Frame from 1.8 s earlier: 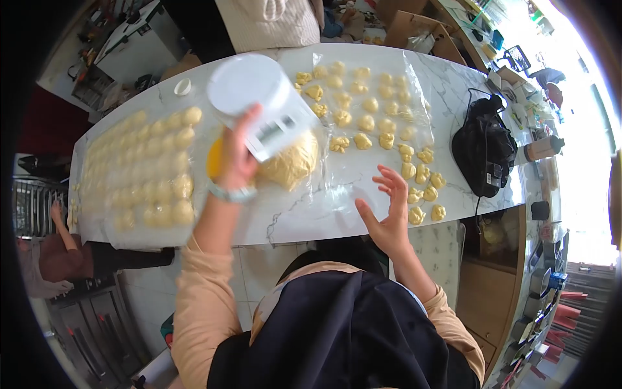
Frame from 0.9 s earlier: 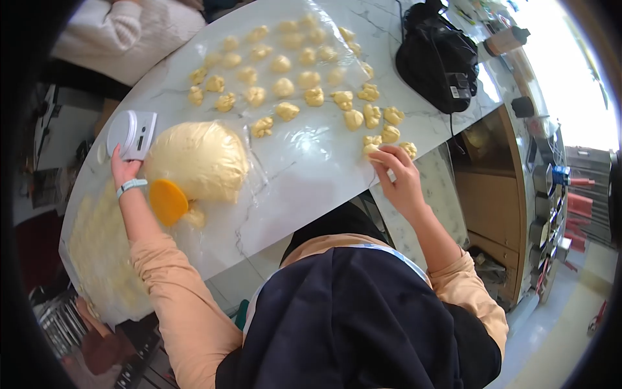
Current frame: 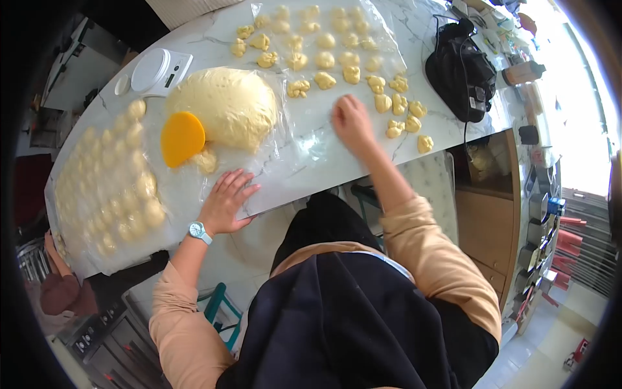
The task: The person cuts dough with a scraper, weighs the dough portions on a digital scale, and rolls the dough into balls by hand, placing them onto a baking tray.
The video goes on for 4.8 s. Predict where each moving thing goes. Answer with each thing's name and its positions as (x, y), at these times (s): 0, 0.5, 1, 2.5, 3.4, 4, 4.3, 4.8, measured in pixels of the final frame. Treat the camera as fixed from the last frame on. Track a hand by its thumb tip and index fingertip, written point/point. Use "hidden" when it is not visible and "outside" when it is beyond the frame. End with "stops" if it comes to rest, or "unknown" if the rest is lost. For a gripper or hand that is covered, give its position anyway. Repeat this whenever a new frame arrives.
small dough piece: hidden hidden (349, 144) (407, 170) stops
small dough piece: (425, 144) (425, 144) (425, 144) (425, 144) (425, 144) (425, 144) (360, 197) (419, 163)
left hand: (252, 215)/(259, 187) (252, 213)/(254, 183) (254, 211)/(254, 182) (254, 215)/(247, 184) (252, 214)/(239, 185) (252, 211)/(239, 183) stops
right hand: (337, 119)/(339, 118) (335, 151)/(340, 150) (346, 158)/(351, 128) (321, 170)/(323, 168) (344, 124)/(347, 122) (344, 155)/(352, 125) (369, 206)/(365, 183) (420, 164)/(426, 161)

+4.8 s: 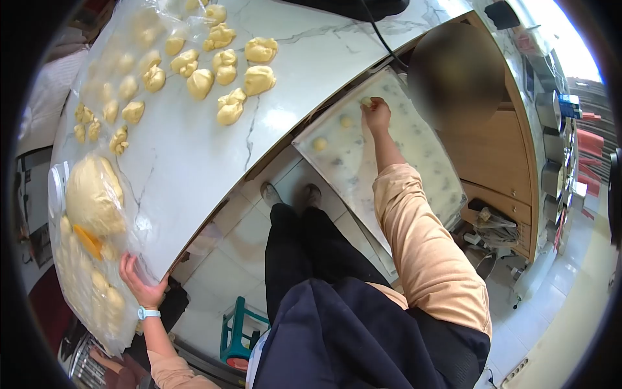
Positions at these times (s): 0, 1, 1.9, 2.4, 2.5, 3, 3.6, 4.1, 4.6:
small dough piece: (230, 107) (230, 107) (230, 107) (230, 107) (230, 107) (230, 107) (230, 107) (203, 172) hidden
small dough piece: (259, 80) hidden hidden (164, 193) (166, 186) (380, 133) (386, 88) (386, 88) hidden
right hand: (363, 105)/(372, 98) (171, 230)/(169, 228) (148, 168)/(148, 167) (163, 199)/(150, 185) (177, 192)/(162, 159) (380, 132)/(378, 127) (326, 143)/(325, 139) (186, 183)/(183, 174) (156, 140)/(153, 137)

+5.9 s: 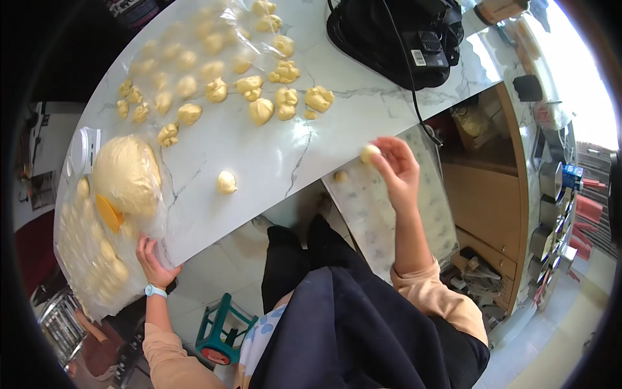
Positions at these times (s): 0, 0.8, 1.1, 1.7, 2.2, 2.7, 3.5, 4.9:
small dough piece: (369, 154) (266, 156) (261, 175) (261, 175) (270, 181) hidden hidden (405, 159)
right hand: (372, 153)/(376, 139) (263, 162)/(266, 149) (296, 126)/(296, 117) (256, 184)/(252, 170) (268, 185)/(266, 170) (244, 150)/(245, 149) (258, 189)/(259, 188) (403, 158)/(405, 154)

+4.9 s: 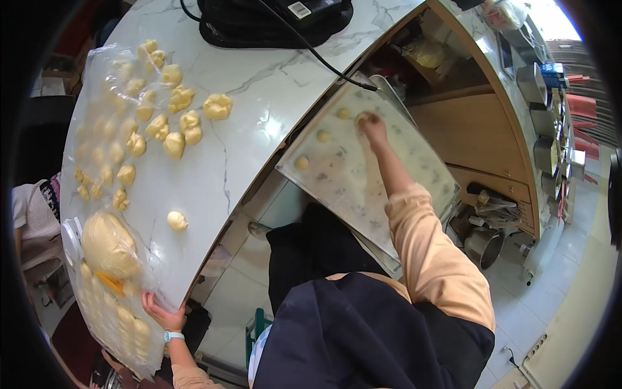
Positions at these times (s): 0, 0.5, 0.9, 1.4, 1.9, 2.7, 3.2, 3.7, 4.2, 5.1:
small dough piece: (177, 221) (177, 221) (165, 217) (178, 187) (152, 215) (168, 234) (180, 239) (172, 235) (328, 181) (319, 178)
small dough piece: (363, 119) (359, 93) stops
small dough piece: (218, 107) (218, 107) (218, 107) (218, 107) (218, 107) (218, 107) (218, 107) (218, 107) (218, 107) (186, 215)
right hand: (359, 119)/(362, 113) (309, 137)/(312, 130) (164, 242)/(156, 232) (162, 204)/(160, 201) (147, 231)/(145, 229) (168, 247)/(153, 243) (174, 245)/(165, 243) (180, 238)/(159, 222) (324, 188)/(324, 177) (171, 232)/(163, 224)

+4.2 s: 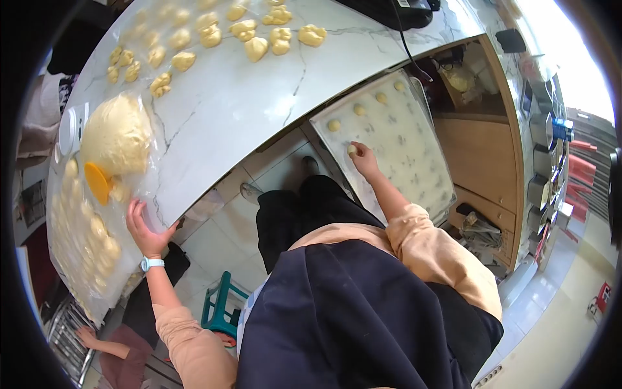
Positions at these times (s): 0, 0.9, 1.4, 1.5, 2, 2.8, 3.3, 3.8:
small dough piece: (312, 36) (228, 121) hidden hidden hidden (218, 117) (250, 148) (281, 178)
right hand: (348, 154)/(349, 145) (215, 124)/(212, 112) (176, 123)/(176, 118) (203, 147)/(202, 144) (210, 99)/(211, 94) (211, 123)/(203, 86) (191, 126)/(188, 120) (282, 187)/(270, 166)

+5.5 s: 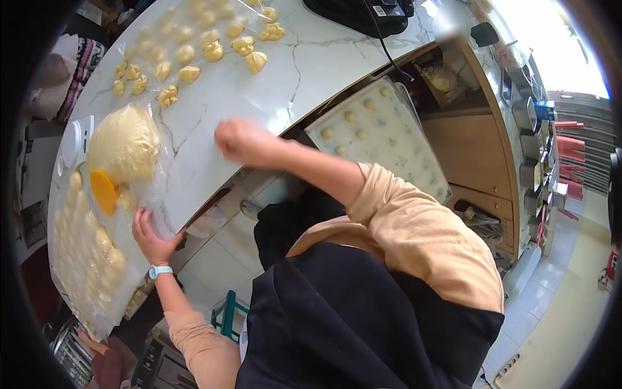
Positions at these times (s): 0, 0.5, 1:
right hand: (224, 147)/(225, 147) (206, 115)/(207, 112) (208, 146)/(206, 143)

